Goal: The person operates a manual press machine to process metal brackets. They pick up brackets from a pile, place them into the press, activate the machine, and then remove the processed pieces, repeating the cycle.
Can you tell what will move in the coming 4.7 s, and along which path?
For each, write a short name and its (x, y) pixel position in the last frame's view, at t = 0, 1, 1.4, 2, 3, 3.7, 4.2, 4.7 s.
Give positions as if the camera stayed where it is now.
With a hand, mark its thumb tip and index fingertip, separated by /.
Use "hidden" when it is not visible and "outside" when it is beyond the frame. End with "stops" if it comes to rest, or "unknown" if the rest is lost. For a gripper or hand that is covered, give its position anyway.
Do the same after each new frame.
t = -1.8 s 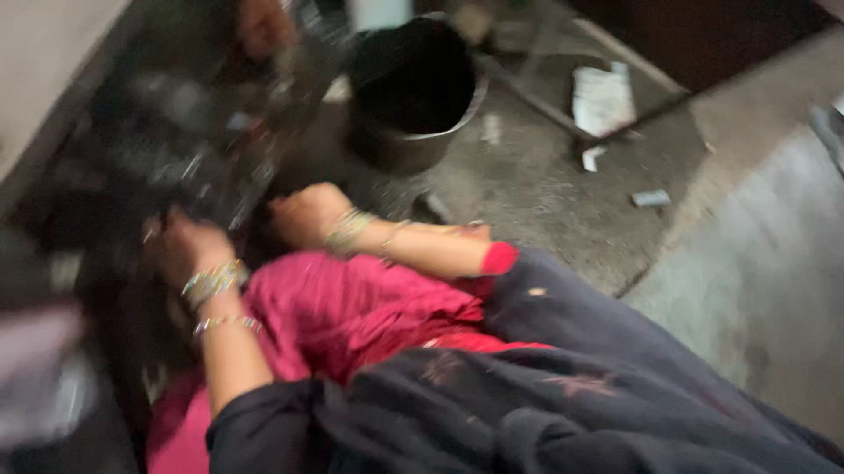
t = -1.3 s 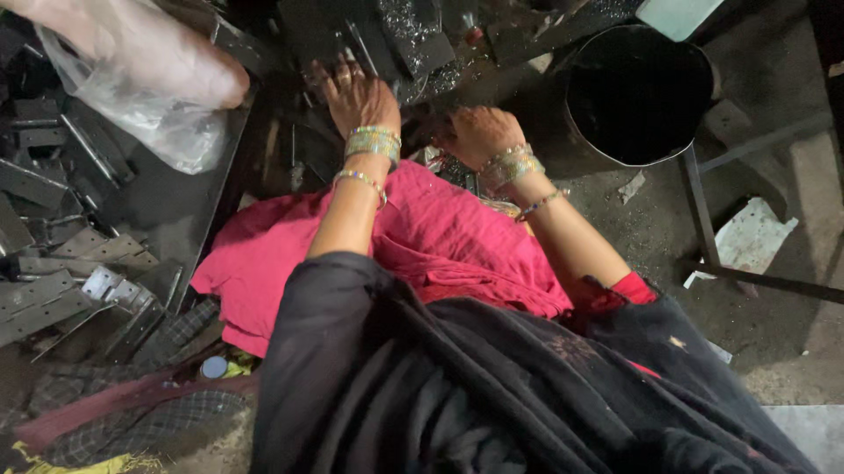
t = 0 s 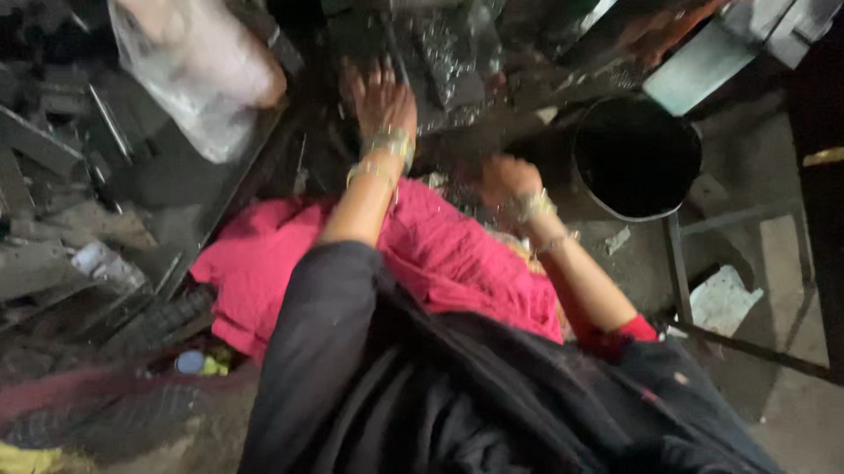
steel hinge bracket: (385, 50) (382, 31) (374, 19) (381, 40) (371, 8) (371, 8) hidden hidden
steel hinge bracket: hidden hidden hidden hidden (97, 187) (121, 197) (396, 93) (399, 79)
dark metal press lever: (471, 175) (467, 168) (464, 173) (465, 178) (481, 113) (479, 116) (472, 135) (472, 168)
left hand: (406, 97)/(398, 85) (400, 52)/(387, 21) (400, 64)/(388, 44) (396, 61)/(386, 33) (148, 205)/(143, 205) (144, 196)/(138, 183) (424, 124)/(410, 93) (414, 112)/(402, 95)
right hand: (466, 188)/(491, 179) (473, 178)/(494, 177) (468, 183)/(476, 178) (468, 203)/(485, 200) (471, 112)/(485, 112) (468, 110)/(480, 110) (472, 140)/(489, 135) (471, 172)/(490, 165)

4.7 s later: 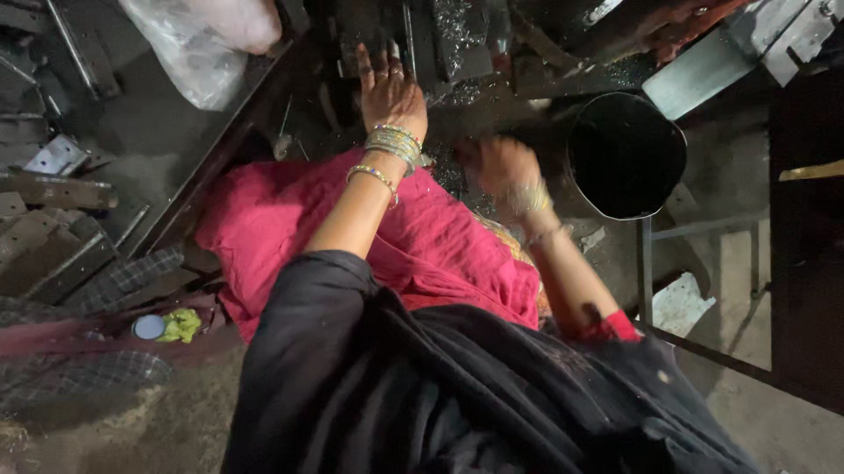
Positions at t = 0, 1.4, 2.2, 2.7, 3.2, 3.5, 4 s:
steel hinge bracket: (400, 47) outside (420, 6) (396, 42) (400, 48) (399, 46) (395, 28)
dark metal press lever: (466, 151) (471, 163) (462, 143) (456, 122) (463, 145) (459, 161) (468, 162)
left hand: (412, 85)/(401, 65) (399, 12)/outside (451, 31)/(440, 24) (426, 91)/(410, 80) (414, 97)/(408, 82) (408, 82)/(402, 53) (411, 61)/(403, 31)
right hand: (464, 156)/(485, 150) (459, 166)/(481, 167) (456, 145)/(481, 144) (456, 140)/(469, 120) (464, 159)/(491, 161) (456, 179)/(478, 181) (463, 165)/(485, 164)

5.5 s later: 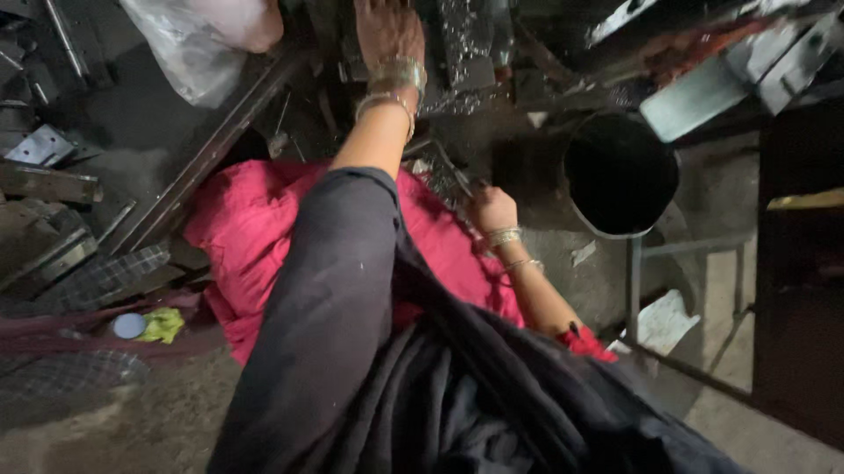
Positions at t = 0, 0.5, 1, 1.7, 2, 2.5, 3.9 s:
steel hinge bracket: hidden hidden (95, 61) (401, 58) (400, 43) (396, 46) (401, 32)
dark metal press lever: (459, 180) (478, 167) (477, 171) (464, 176) (462, 148) (453, 136) (463, 177)
right hand: (456, 183)/(477, 188) (466, 179)/(491, 178) (462, 183)/(483, 184) (456, 184)/(471, 178) (458, 165)/(478, 162) (459, 157)/(487, 160) (463, 187)/(468, 177)

